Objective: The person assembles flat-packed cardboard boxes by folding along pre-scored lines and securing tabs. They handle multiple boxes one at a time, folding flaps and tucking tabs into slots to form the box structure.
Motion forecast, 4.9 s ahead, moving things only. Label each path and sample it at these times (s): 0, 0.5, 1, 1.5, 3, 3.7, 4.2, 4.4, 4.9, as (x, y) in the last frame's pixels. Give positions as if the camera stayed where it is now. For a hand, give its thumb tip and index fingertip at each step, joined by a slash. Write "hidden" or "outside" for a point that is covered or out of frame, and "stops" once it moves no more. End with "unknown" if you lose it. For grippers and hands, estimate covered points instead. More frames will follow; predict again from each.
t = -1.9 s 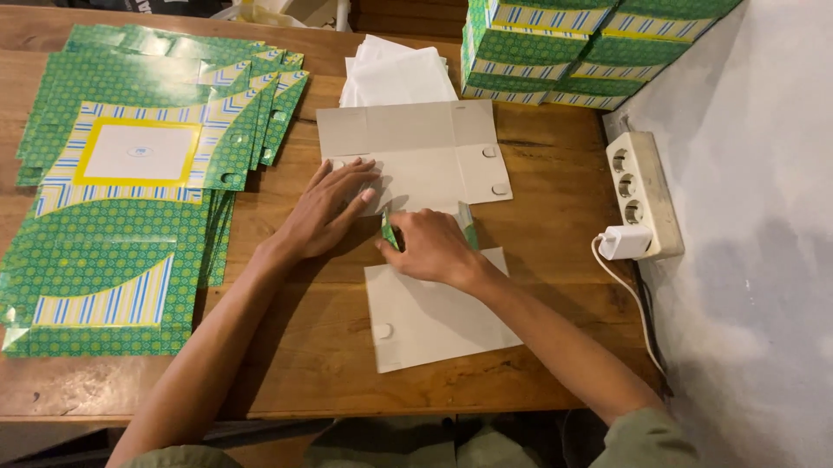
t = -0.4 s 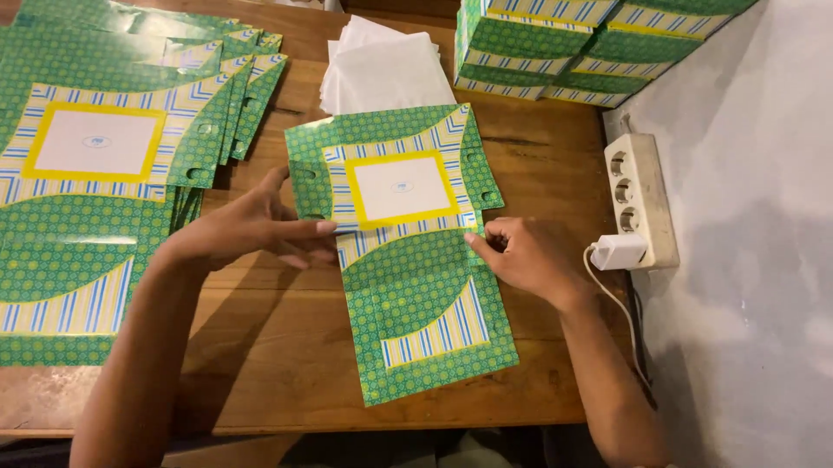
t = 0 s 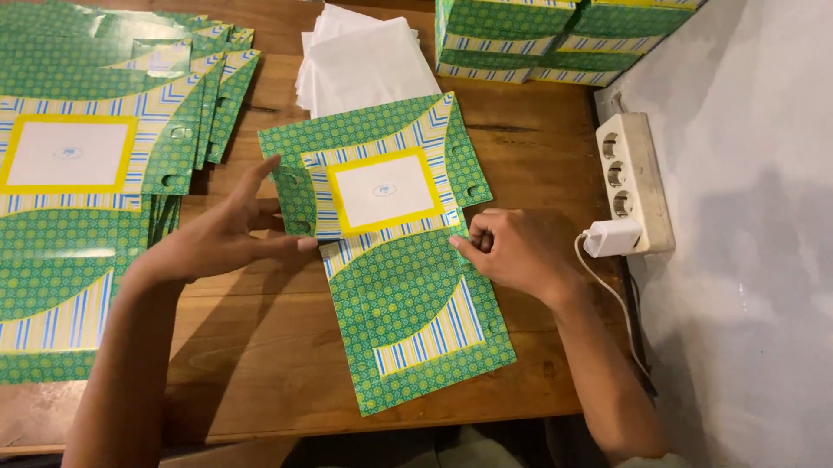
green patterned cardboard box blank: (394, 241) (406, 245) (407, 254) (402, 250) (391, 249) stops
left hand: (304, 248)/(286, 156) (324, 293)/(339, 185) (323, 309)/(355, 208) (351, 347)/(388, 247) (411, 313)/(439, 270) stops
right hand: (454, 242)/(487, 256) (462, 242)/(494, 259) (468, 243)/(499, 257) (454, 250)/(489, 267) (441, 258)/(433, 186) (438, 235)/(433, 185) (441, 243)/(434, 184) (445, 260)/(434, 186) (445, 274)/(434, 185)

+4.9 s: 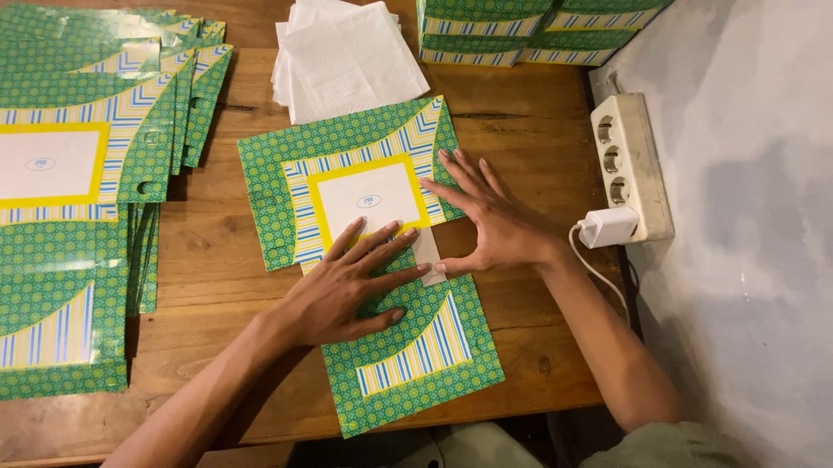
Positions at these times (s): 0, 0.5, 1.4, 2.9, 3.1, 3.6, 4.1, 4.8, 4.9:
left hand: (399, 316)/(426, 273) (367, 319)/(361, 265) (347, 329)/(308, 285) (336, 263)/(344, 207) (344, 301)/(338, 191) (347, 296)/(344, 194) (335, 259)/(346, 209) (350, 320)/(352, 209) (351, 311)/(351, 209)
right hand: (435, 275)/(420, 183) (427, 239)/(419, 186) (421, 265)/(372, 230) (373, 289)/(342, 249) (372, 291)/(344, 249) stops

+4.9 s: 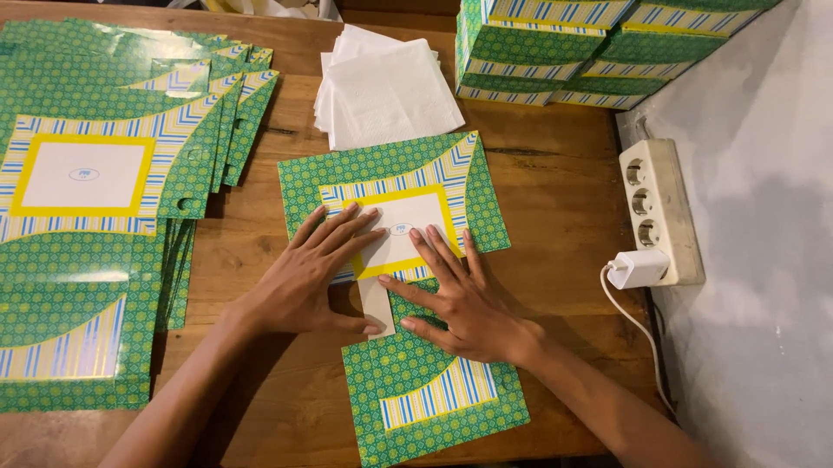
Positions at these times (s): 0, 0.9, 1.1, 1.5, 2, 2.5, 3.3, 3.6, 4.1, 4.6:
green patterned cardboard box blank: (409, 283) (411, 284) (411, 283) (411, 284) (410, 286) (415, 298) (419, 321) (406, 292) (411, 308) (409, 308)
left hand: (378, 340)/(383, 237) (372, 303)/(378, 227) (379, 321)/(378, 229) (378, 347)/(382, 231) (367, 291)/(377, 230) (369, 354)/(382, 240) (320, 274)/(322, 280) (342, 277)/(314, 277) (381, 310)/(359, 285) (377, 310)/(365, 284)
right hand: (403, 323)/(380, 281) (404, 322)/(380, 282) (403, 324)/(380, 282) (403, 324)/(380, 282) (403, 325)/(381, 281) (483, 293)/(450, 278) (505, 262)/(497, 249) (486, 262)/(503, 289) (469, 288)/(494, 304) (458, 287)/(466, 295)

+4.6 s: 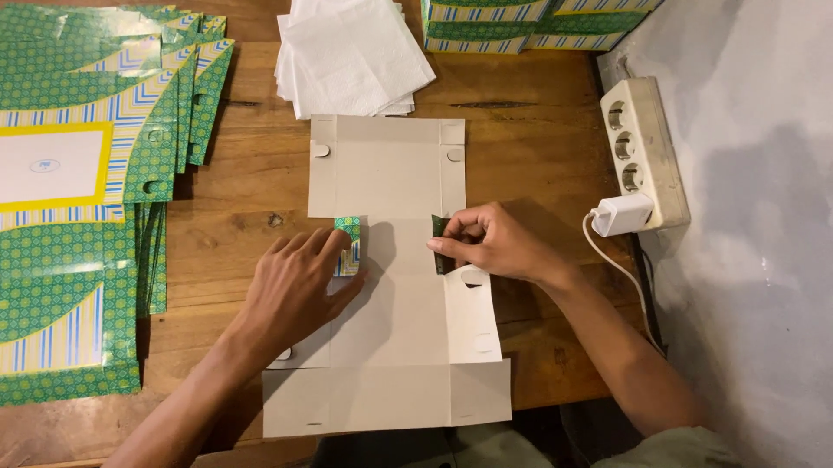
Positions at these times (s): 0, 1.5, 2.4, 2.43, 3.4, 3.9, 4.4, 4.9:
green patterned cardboard box blank: (391, 273) (433, 301) (378, 301) (381, 294) (389, 297) (389, 287) (398, 277) (396, 276)
left hand: (359, 277)/(345, 253) (352, 324)/(353, 241) (340, 187)/(343, 169) (348, 187)/(350, 173) (401, 230)/(414, 207) (416, 273)/(418, 221) (414, 274)/(428, 229) (410, 274)/(427, 228)
right hand: (437, 247)/(447, 255) (440, 262)/(431, 252) (439, 265)/(438, 259) (438, 272)/(439, 266) (432, 230)/(411, 198) (426, 269)/(432, 179) (472, 250)/(436, 188) (436, 240)/(431, 184)

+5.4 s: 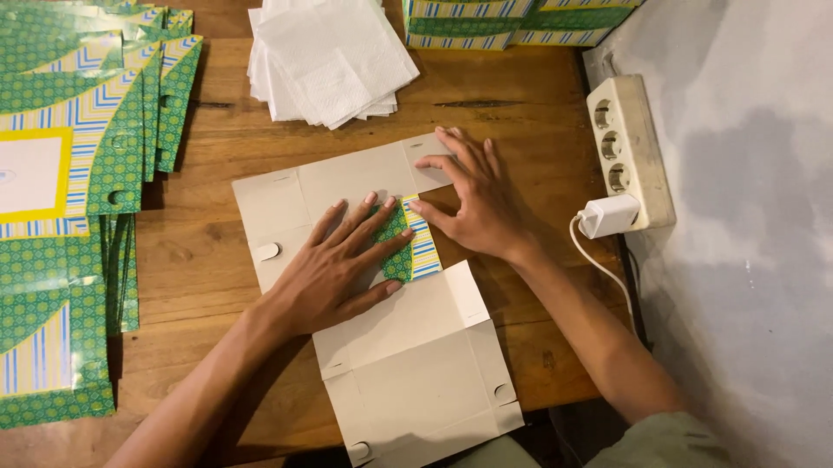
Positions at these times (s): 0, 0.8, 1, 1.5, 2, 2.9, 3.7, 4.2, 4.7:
green patterned cardboard box blank: (384, 289) (372, 286) (371, 286) (373, 285) (372, 286) (373, 290) (370, 293) (367, 291) (384, 283)
left hand: (398, 287)/(411, 236) (396, 270)/(405, 221) (398, 269)/(406, 223) (400, 270)/(404, 221) (399, 270)/(403, 221) (398, 271)/(403, 222) (282, 245)/(247, 187) (263, 237)/(240, 215) (289, 215)/(302, 180)
right hand: (412, 208)/(416, 167) (418, 271)/(423, 173) (413, 239)/(421, 171) (416, 220)/(422, 169) (423, 279)/(423, 169) (413, 225)/(421, 173) (414, 226)/(418, 175) (348, 254)/(352, 197) (376, 235)/(360, 188)

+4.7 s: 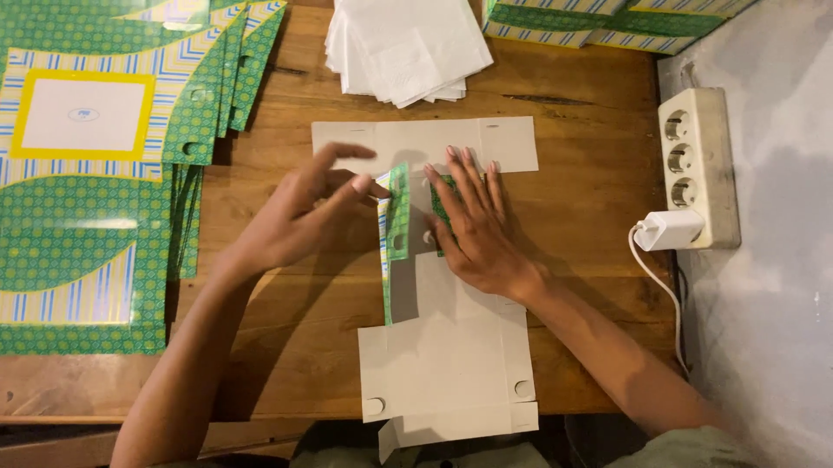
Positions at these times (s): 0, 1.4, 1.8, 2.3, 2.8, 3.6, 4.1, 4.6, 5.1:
green patterned cardboard box blank: (440, 266) (452, 265) (452, 267) (453, 268) (454, 269) (453, 270) (455, 270) stops
left hand: (365, 186)/(378, 154) (410, 280)/(397, 155) (403, 260)/(395, 154) (386, 188)/(390, 156) (401, 235)/(397, 160) (381, 189)/(387, 149) (401, 242)/(394, 156) (382, 203)/(399, 168) (397, 232)/(400, 183)
right hand: (433, 219)/(424, 171) (421, 241)/(420, 177) (422, 243)/(419, 178) (422, 243)/(420, 182) (423, 244)/(421, 182) (423, 244)/(421, 182) (423, 243)/(420, 183) (423, 244)/(421, 181) (431, 227)/(451, 161)

